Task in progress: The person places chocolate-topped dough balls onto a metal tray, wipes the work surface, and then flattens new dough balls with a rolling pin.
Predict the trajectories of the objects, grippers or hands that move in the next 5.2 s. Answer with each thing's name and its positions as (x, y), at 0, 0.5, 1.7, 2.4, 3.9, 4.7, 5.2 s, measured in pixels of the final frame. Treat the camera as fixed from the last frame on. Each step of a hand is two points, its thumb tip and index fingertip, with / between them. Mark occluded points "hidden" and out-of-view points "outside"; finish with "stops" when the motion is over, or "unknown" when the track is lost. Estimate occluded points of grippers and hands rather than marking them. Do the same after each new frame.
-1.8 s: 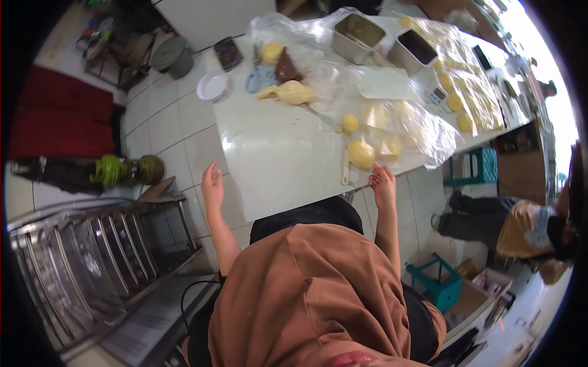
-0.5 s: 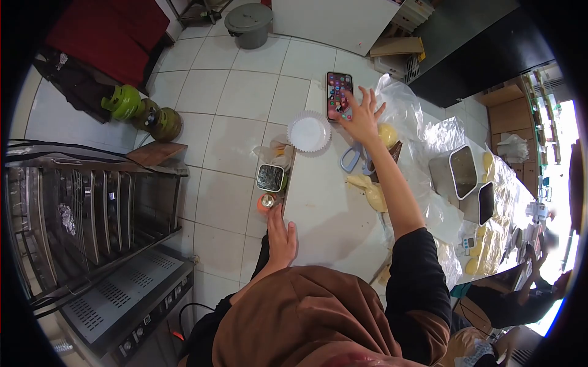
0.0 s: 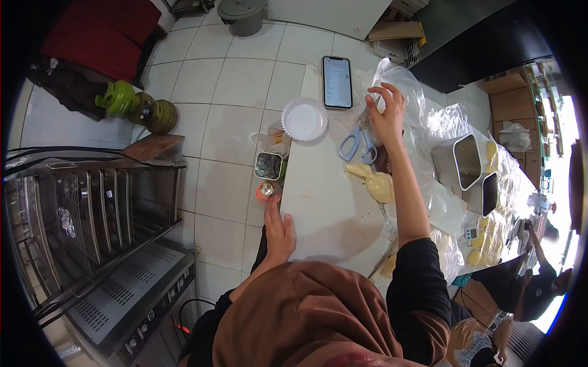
yellow dough ball: (397, 267) (397, 267) (397, 267) (397, 267) (399, 277) (328, 258) (333, 259)
clear plastic sheet: (443, 252) (443, 252) (443, 252) (435, 262) (428, 255) stops
left hand: (289, 215)/(275, 198) (289, 214)/(275, 197) (288, 217)/(277, 201) (287, 219)/(278, 205) (281, 224)/(283, 215) (310, 245)/(304, 229) (333, 267)/(341, 250)
right hand: (368, 99)/(372, 92) (329, 219)/(328, 222) (395, 236)/(398, 222) (412, 279)/(403, 277) (397, 286)/(403, 268) (403, 256)/(415, 232) (466, 198)/(468, 192)

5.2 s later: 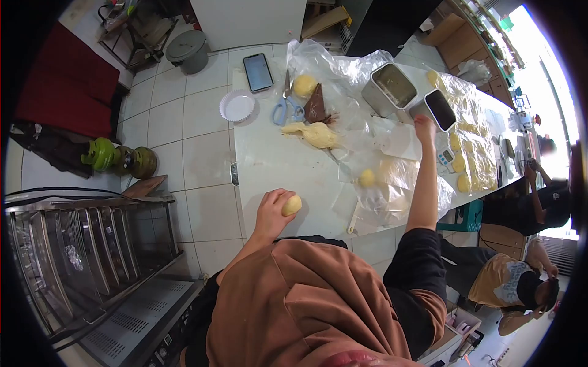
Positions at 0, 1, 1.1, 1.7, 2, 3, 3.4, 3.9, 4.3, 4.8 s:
yellow dough ball: (290, 205) (282, 200) (282, 200) (280, 196) (280, 191) (280, 197) (281, 199) (279, 210) (282, 216) (248, 219)
white rolling pin: (407, 118) (448, 154) (421, 168) (284, 193) (281, 172) (283, 214) (261, 220) (173, 210) (180, 204) (214, 205)
left hand: (295, 215)/(293, 194) (221, 197)/(224, 188) (219, 200)/(212, 188) (260, 193)/(255, 181) (254, 159)/(252, 164) (271, 217)/(266, 198) (231, 230)/(229, 221) (192, 227)/(188, 226) (197, 224)/(194, 222) (239, 213)/(236, 215)
right hand: (416, 121)/(416, 115) (472, 165)/(483, 164) (460, 180)/(469, 171) (315, 175)/(318, 169) (304, 156)/(310, 161) (296, 216)/(295, 195) (312, 189)/(312, 170) (284, 206)/(279, 200) (287, 210)/(282, 204) (259, 246)/(246, 236)

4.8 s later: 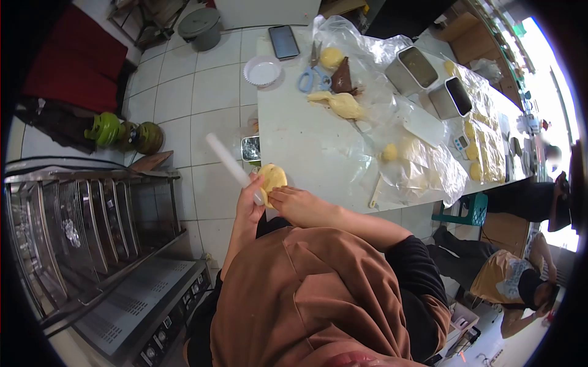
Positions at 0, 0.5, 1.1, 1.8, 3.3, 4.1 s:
yellow dough ball: (272, 183) (253, 179) (236, 178) (226, 165) (193, 228) (189, 235)
white rolling pin: (234, 168) (207, 169) (192, 179) (184, 170) (159, 240) (157, 247)
flat white plastic scraper: (424, 126) (416, 123) (451, 105) hidden (431, 127) (431, 127)
small white tissue: hidden hidden hidden hidden (349, 150) (291, 172)
left hand: (262, 176)/(258, 180) (245, 183)/(232, 180) (225, 183)/(215, 183) (216, 171)/(206, 170) (185, 236)/(178, 238) (180, 244)/(174, 244)
right hand: (283, 212)/(270, 201) (423, 135)/(418, 114) (460, 116)/(461, 112) (413, 84)/(418, 76) (354, 158)/(350, 142) (294, 181)/(292, 173)

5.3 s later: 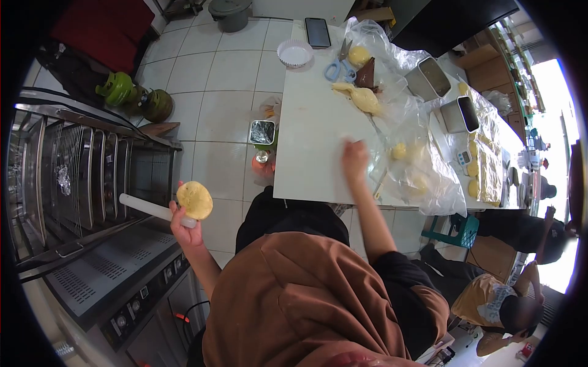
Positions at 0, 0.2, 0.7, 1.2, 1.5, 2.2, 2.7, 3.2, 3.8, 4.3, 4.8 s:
yellow dough ball: (195, 200) (194, 202) (194, 196) (204, 198) (207, 192) (217, 174) (224, 174) (232, 174) (249, 154) (301, 129) (323, 124)
white rolling pin: (157, 211) (157, 213) (157, 207) (165, 208) (166, 202) (176, 182) (181, 183) (186, 183) (200, 155) (250, 108) (233, 117)
small white tissue: (346, 139) (344, 132) (281, 120) (283, 134) (325, 78) (292, 149) (281, 117) (294, 140) (298, 134) hidden hidden
left hand: (185, 209)/(176, 205) (185, 210)/(175, 208) (184, 205)/(175, 203) (193, 207)/(185, 206) (194, 201)/(187, 201) (206, 184)/(197, 180) (212, 183)/(204, 183) (220, 184)/(210, 185) (235, 163)/(226, 160) (288, 138)/(276, 133) (272, 142)/(259, 139)
right hand: (347, 143)/(347, 144) (345, 135)/(345, 138) (292, 127)/(286, 123) (289, 139)/(284, 138) (324, 82)/(322, 82) (299, 157)/(290, 151) (291, 126)/(283, 124) (297, 145)/(296, 146) (303, 139)/(297, 134) (361, 106)/(369, 93) (321, 123)/(318, 124)

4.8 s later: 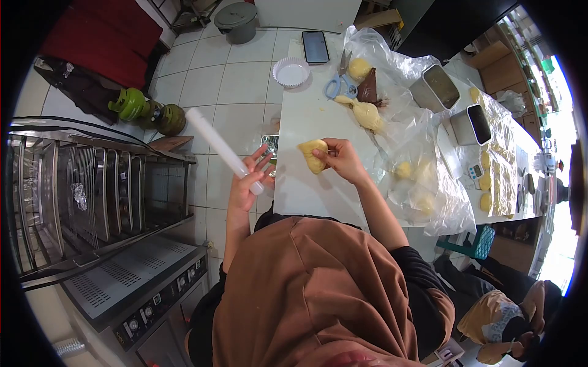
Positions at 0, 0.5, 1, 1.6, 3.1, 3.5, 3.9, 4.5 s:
yellow dough ball: (313, 154) (297, 169) (297, 171) (296, 164) (295, 166) (295, 167) stops
white rolling pin: (224, 151) (227, 146) (283, 165) (291, 158) (291, 182) (291, 202) (338, 145) (333, 136)
left hand: (263, 174)/(251, 171) (250, 170)/(246, 175) (278, 188)/(268, 181) (282, 164)/(280, 142) (284, 166)/(276, 145) (274, 199)/(275, 180) (292, 149)/(292, 137) (296, 145)/(299, 139)
right hand: (312, 152)/(311, 152) (295, 158)/(303, 134) (361, 93)/(352, 93) (320, 162)/(324, 145) (310, 171)/(316, 148) (332, 205)/(324, 192) (358, 162)/(361, 146) (312, 148)/(313, 143)

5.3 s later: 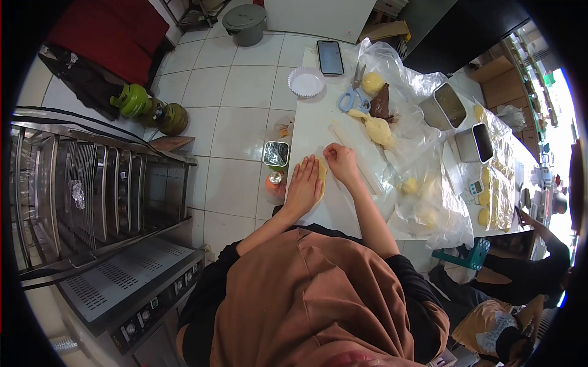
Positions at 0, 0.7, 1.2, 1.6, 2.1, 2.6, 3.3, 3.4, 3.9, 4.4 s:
white rolling pin: (358, 158) (358, 158) (358, 158) (354, 155) (309, 173) (320, 129) (312, 168) (315, 171) (314, 202) (305, 228)
left hand: (320, 181)/(317, 161) (285, 165)/(276, 146) (327, 158)/(331, 144) (241, 152)/(234, 144) (286, 165)/(278, 145) (302, 113)/(295, 111) (291, 150)/(287, 151) (290, 138)/(287, 133) (309, 178)/(303, 155) (289, 219)/(295, 210)
right hand: (326, 154)/(327, 152) (359, 160)/(360, 154) (351, 151)/(354, 145) (362, 178)/(372, 167) (334, 185)/(333, 167) (337, 131)/(346, 123) (329, 164)/(341, 162) (332, 149)/(344, 145) (325, 188)/(334, 168) (326, 225)/(321, 213)

